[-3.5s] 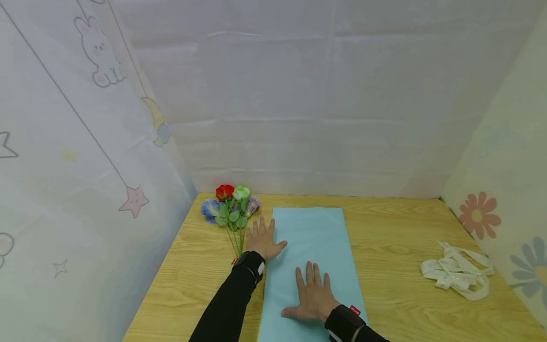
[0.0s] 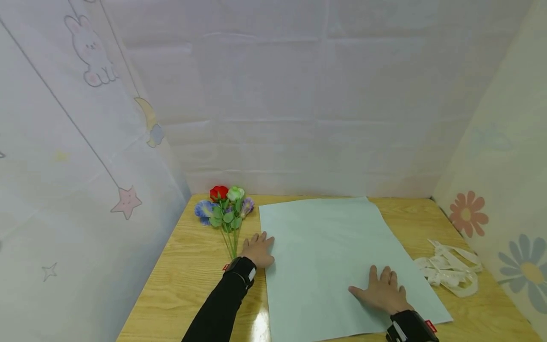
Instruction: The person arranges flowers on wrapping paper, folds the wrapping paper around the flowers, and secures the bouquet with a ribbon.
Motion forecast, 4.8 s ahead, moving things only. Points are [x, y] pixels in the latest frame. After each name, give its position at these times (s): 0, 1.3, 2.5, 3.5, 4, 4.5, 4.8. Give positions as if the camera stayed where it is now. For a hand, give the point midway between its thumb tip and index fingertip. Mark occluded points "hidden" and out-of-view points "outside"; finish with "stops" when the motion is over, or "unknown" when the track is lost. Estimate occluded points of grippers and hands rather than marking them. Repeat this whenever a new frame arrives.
light blue wrapping paper: [342, 262] [324, 259] [317, 256] stops
left hand: [277, 248] [284, 255] [285, 253] [246, 235] [232, 233] [228, 241] [224, 236]
right hand: [370, 281] [358, 275] [348, 264] stops

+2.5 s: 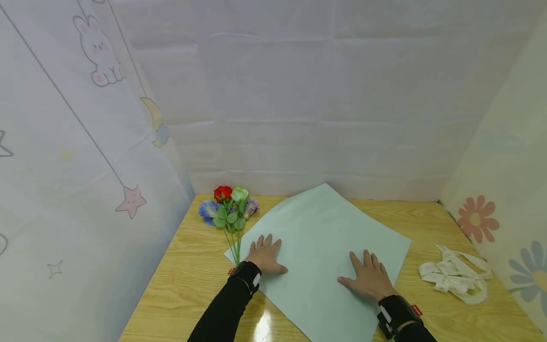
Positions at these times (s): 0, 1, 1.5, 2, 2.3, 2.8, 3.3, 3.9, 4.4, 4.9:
blue iris flower: [209, 215] [209, 215] [209, 215] [209, 215] [208, 216] [206, 189] [272, 168] [308, 199] [312, 211] [314, 210]
left hand: [289, 256] [250, 237] [236, 234] [232, 242] [227, 236] [222, 208] [280, 194] [319, 226] [320, 244] [319, 236]

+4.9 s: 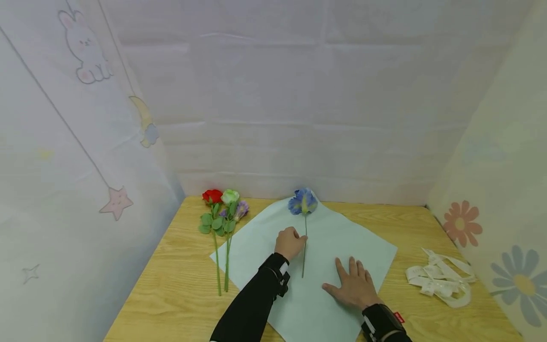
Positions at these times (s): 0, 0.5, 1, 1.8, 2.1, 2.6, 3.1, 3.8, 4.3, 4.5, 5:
pale green rose: [229, 217] [229, 217] [229, 217] [228, 212] [232, 198] [272, 176] [304, 200] [314, 222] [317, 224] stops
left hand: [308, 239] [275, 206] [234, 229] [232, 230] [238, 215] [279, 199] [312, 227] [315, 248] [315, 246] [311, 239] [271, 199]

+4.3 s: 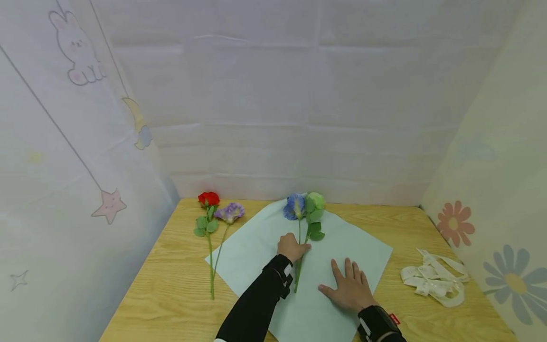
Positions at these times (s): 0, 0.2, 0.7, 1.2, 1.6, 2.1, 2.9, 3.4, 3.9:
purple iris flower: [229, 220] [229, 220] [229, 220] [229, 220] [235, 220] [228, 216] [284, 181] [290, 210] [291, 212]
left hand: [310, 247] [307, 240] [266, 200] [235, 227] [237, 240] [230, 229] [286, 201] [298, 231] [300, 235]

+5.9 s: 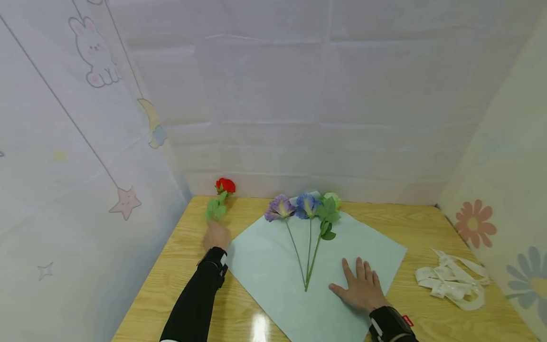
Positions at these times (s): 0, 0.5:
red rose: [218, 208] [254, 178]
left hand: [223, 228] [266, 202]

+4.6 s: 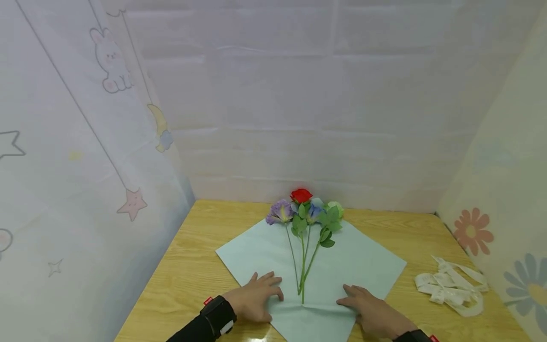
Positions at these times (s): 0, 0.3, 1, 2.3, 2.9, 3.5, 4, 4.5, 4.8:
left hand: [282, 313] [277, 316] [278, 306] [301, 264] [311, 273] [309, 283] [274, 286] unknown
right hand: [357, 314] [359, 314] [358, 308] [334, 281] [315, 281] [316, 282] [318, 280] [316, 282] [314, 283]

